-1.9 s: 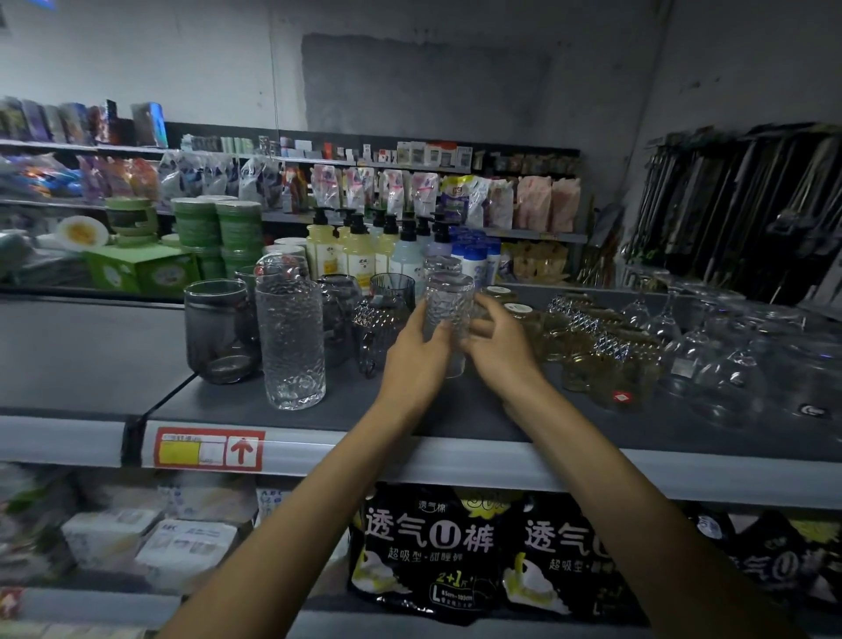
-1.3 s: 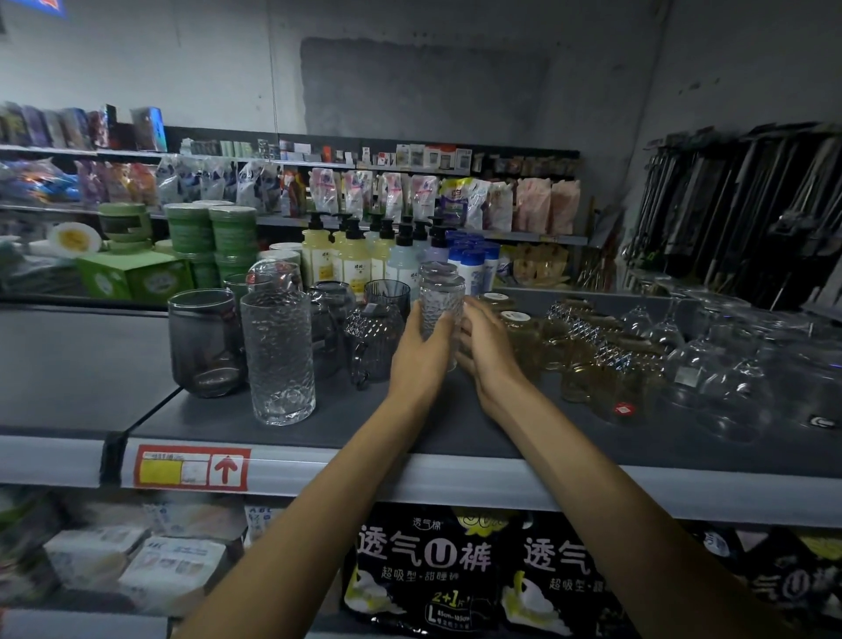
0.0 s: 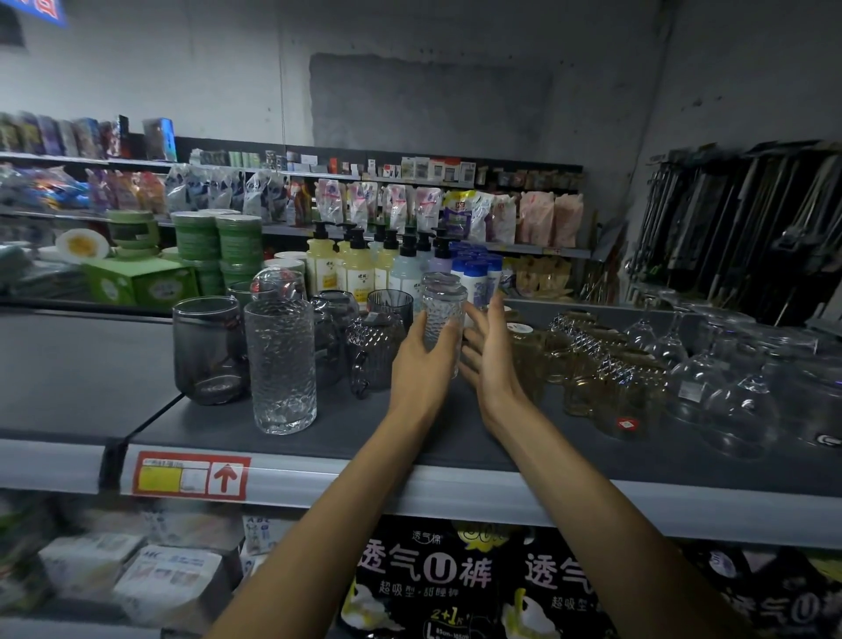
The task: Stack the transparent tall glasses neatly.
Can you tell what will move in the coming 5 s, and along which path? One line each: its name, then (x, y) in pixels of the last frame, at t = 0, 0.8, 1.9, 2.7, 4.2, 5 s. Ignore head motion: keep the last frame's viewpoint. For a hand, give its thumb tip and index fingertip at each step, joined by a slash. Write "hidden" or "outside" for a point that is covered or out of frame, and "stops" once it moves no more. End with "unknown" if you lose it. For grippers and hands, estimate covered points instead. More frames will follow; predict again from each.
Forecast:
tall clear textured glass: (442, 329) (454, 327) (456, 327) (454, 321) (449, 308) (449, 308)
tall clear textured glass: (283, 368) (283, 368) (283, 368) (283, 368) (298, 329) (458, 381)
left hand: (450, 320)/(422, 308) (446, 310)/(460, 277) (450, 310)/(462, 280) (453, 314)/(449, 275) (300, 305)/(285, 308) (451, 331)/(448, 308)
right hand: (489, 297)/(462, 301) (434, 357)/(449, 339) (423, 353)/(457, 330) (431, 360)/(460, 331) (284, 376)/(316, 318) (437, 376)/(459, 290)

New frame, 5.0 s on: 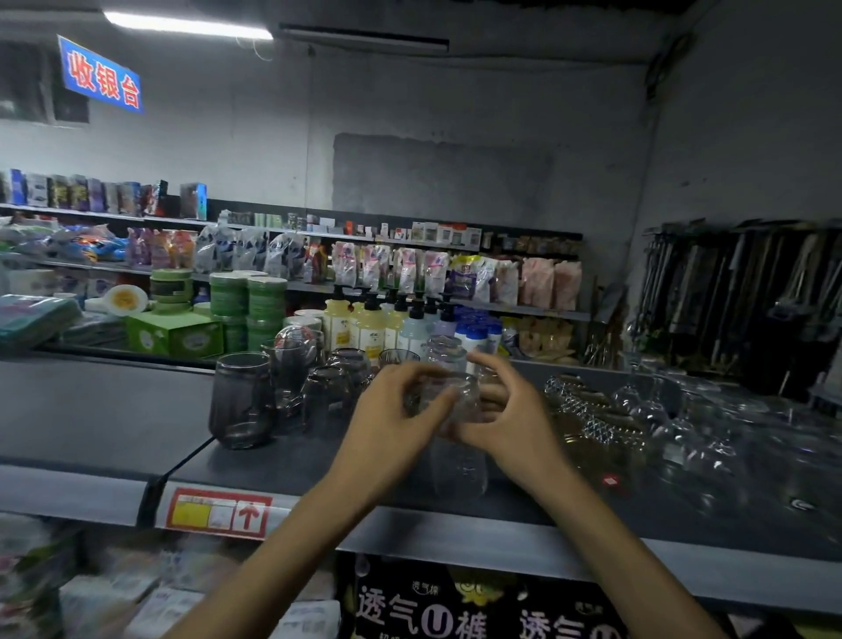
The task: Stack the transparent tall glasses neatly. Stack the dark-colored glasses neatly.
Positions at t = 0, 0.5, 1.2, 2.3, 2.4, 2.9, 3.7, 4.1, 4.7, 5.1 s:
tall clear textured glass: (457, 435) (451, 438) (446, 414) (445, 410) stops
left hand: (451, 391)/(449, 371) (467, 420)/(448, 373) (451, 423)/(431, 395) (446, 423)/(422, 407) (445, 423)/(420, 407) (443, 422)/(423, 412) (447, 424)/(427, 395) (462, 408)/(429, 386) (455, 414)/(428, 384) (445, 403)/(427, 390)
right hand: (438, 430)/(459, 356) (451, 475)/(471, 431) (439, 446)/(461, 422) (445, 448)/(458, 420) (448, 445)/(460, 416) (456, 439)/(468, 418) (466, 443)/(466, 405) (460, 438)/(464, 405) (462, 446)/(465, 410) (485, 433)/(482, 407)

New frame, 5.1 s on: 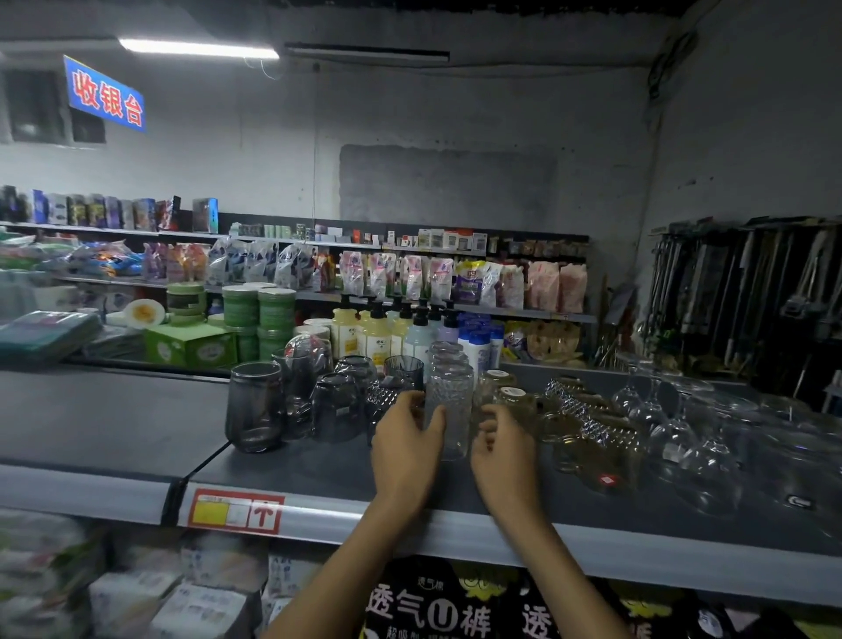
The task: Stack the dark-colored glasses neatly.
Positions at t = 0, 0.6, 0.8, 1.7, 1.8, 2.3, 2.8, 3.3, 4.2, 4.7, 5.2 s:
dark ribbed glass mug: (388, 406) (380, 400) (378, 404) (430, 443) (439, 444) (465, 453) (460, 449) (444, 443) stops
dark ribbed glass mug: (404, 375) (404, 375) (404, 375) (404, 375) (404, 375) (401, 387) (390, 346) (407, 361) (379, 355) (387, 355) (396, 375)
left hand: (444, 407)/(427, 395) (350, 405)/(354, 366) (345, 406)/(348, 370) (386, 386)/(392, 355) (400, 386)/(406, 350) (397, 375)/(402, 373) (386, 335)/(386, 333) (378, 360)/(380, 358) (368, 367)/(363, 320) (388, 364)/(385, 322) (407, 377)/(401, 360)
right hand: (484, 436)/(480, 411) (358, 408)/(374, 369) (363, 420)/(375, 384) (407, 466)/(426, 411) (417, 466)/(435, 411) (454, 475)/(470, 418) (445, 464)/(470, 417) (401, 403)/(446, 355) (380, 375)/(364, 311) (406, 360)/(404, 318) (442, 442)/(447, 422)

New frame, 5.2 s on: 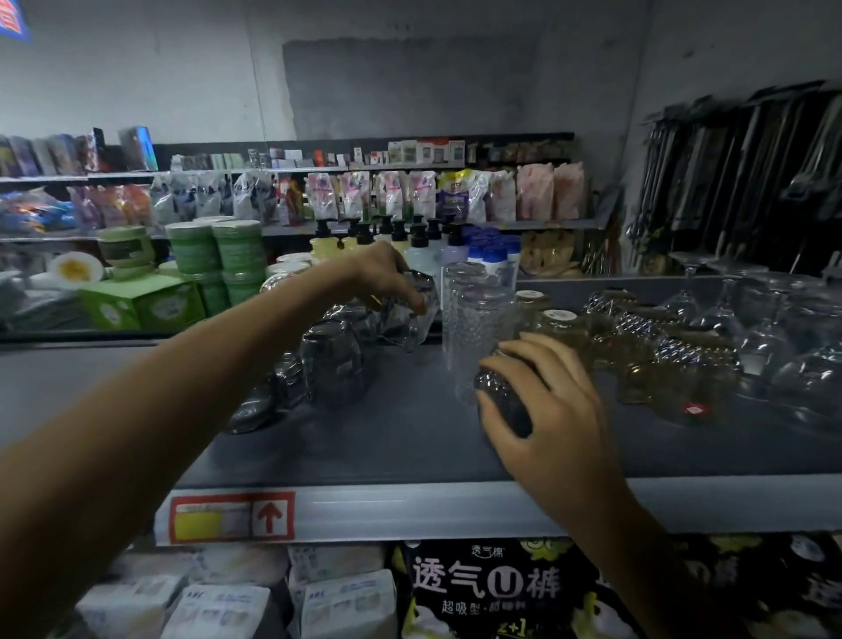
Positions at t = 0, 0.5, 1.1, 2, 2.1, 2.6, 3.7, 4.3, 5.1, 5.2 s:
dark ribbed glass mug: (508, 399) (505, 398) (506, 396) (505, 399) (505, 400) (505, 400) (507, 398) (522, 395) (400, 392) (396, 394)
dark ribbed glass mug: (408, 310) (416, 323) (414, 324) (407, 323) (407, 324) (409, 331) (408, 328) (407, 317) stops
left hand: (423, 311)/(411, 291) (429, 324)/(409, 314) (415, 318)/(420, 284) (414, 321)/(419, 287) (413, 320)/(416, 284) (416, 323)/(421, 293) (414, 314)/(424, 287) (412, 246)/(412, 232) (394, 385)/(376, 350) (395, 396)/(373, 355)
right hand: (491, 392)/(494, 366) (493, 395)/(501, 352) (493, 393)/(502, 354) (495, 392)/(501, 353) (495, 392)/(501, 353) (496, 392)/(500, 354) (494, 393)/(501, 355) (492, 394)/(538, 338) (394, 424)/(433, 353) (417, 419)/(435, 368)

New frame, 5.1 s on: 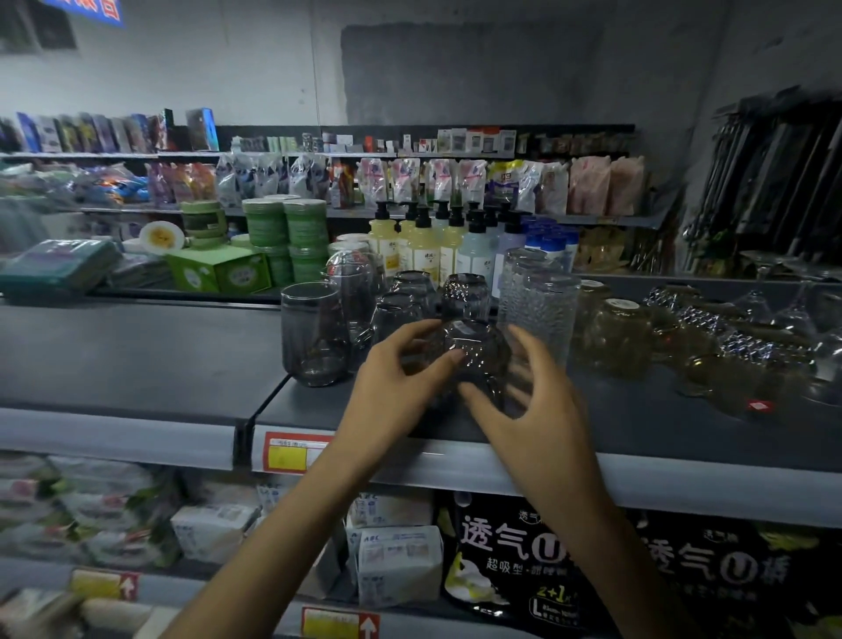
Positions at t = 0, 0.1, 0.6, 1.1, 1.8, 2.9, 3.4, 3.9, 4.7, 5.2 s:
dark ribbed glass mug: (470, 360) (467, 361) (469, 348) (469, 336) stops
smooth smoky glass mug: (396, 325) (396, 325) (396, 325) (396, 325) (396, 325) (401, 326) (396, 346) (398, 361) (397, 356) (387, 361)
left hand: (465, 352)/(448, 320) (468, 361)/(446, 324) (474, 361)/(447, 312) (484, 330)/(481, 296) (460, 342)/(446, 311) (413, 351)/(406, 298) (405, 369)/(399, 314) (413, 372)/(398, 320) (415, 371)/(399, 318) (395, 379)/(333, 314)
right hand: (463, 387)/(502, 326) (485, 384)/(504, 340) (477, 364)/(490, 358) (477, 317)/(486, 311) (487, 350)/(495, 315) (399, 259)/(395, 243) (395, 292)/(411, 275) (394, 292)/(412, 273) (399, 284)/(406, 262) (374, 327)/(375, 307)

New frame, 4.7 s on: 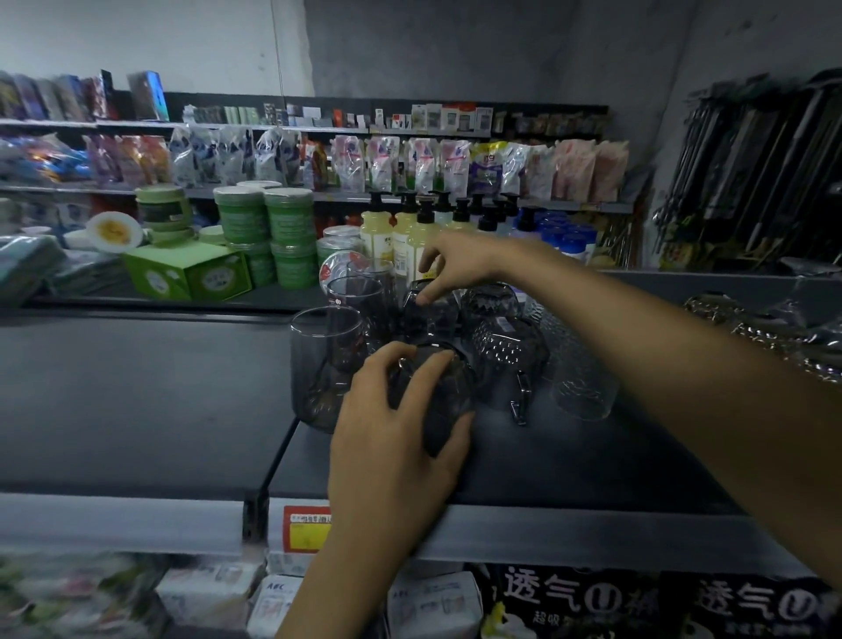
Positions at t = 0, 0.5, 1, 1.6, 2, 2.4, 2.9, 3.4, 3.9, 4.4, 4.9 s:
dark ribbed glass mug: (508, 360) (508, 360) (508, 360) (508, 360) (507, 365) (509, 364) (508, 365) (511, 368) (510, 381) (510, 381) hidden
smooth smoky glass mug: (432, 393) (425, 407) (430, 378) (440, 362) (437, 360) (440, 361) (439, 363) (440, 363) (442, 363) (441, 363) (441, 372)
left hand: (463, 418)/(440, 353) (448, 437)/(365, 355) (445, 415)/(417, 383) (451, 396)/(437, 394) (452, 398)/(438, 396) (448, 399)/(434, 403) (449, 402)/(435, 404) (452, 399)/(438, 398) (452, 397)/(439, 391) (450, 394)/(435, 391) (382, 362)/(278, 294)
right hand: (419, 299)/(422, 269) (425, 377)/(415, 343) (460, 362)/(434, 328) (477, 322)/(443, 313) (502, 387)/(496, 325) (518, 373)/(501, 319) (509, 368)/(502, 317) (512, 368)/(504, 319) (497, 348)/(455, 311) (493, 349)/(448, 332) (384, 318)/(354, 275)

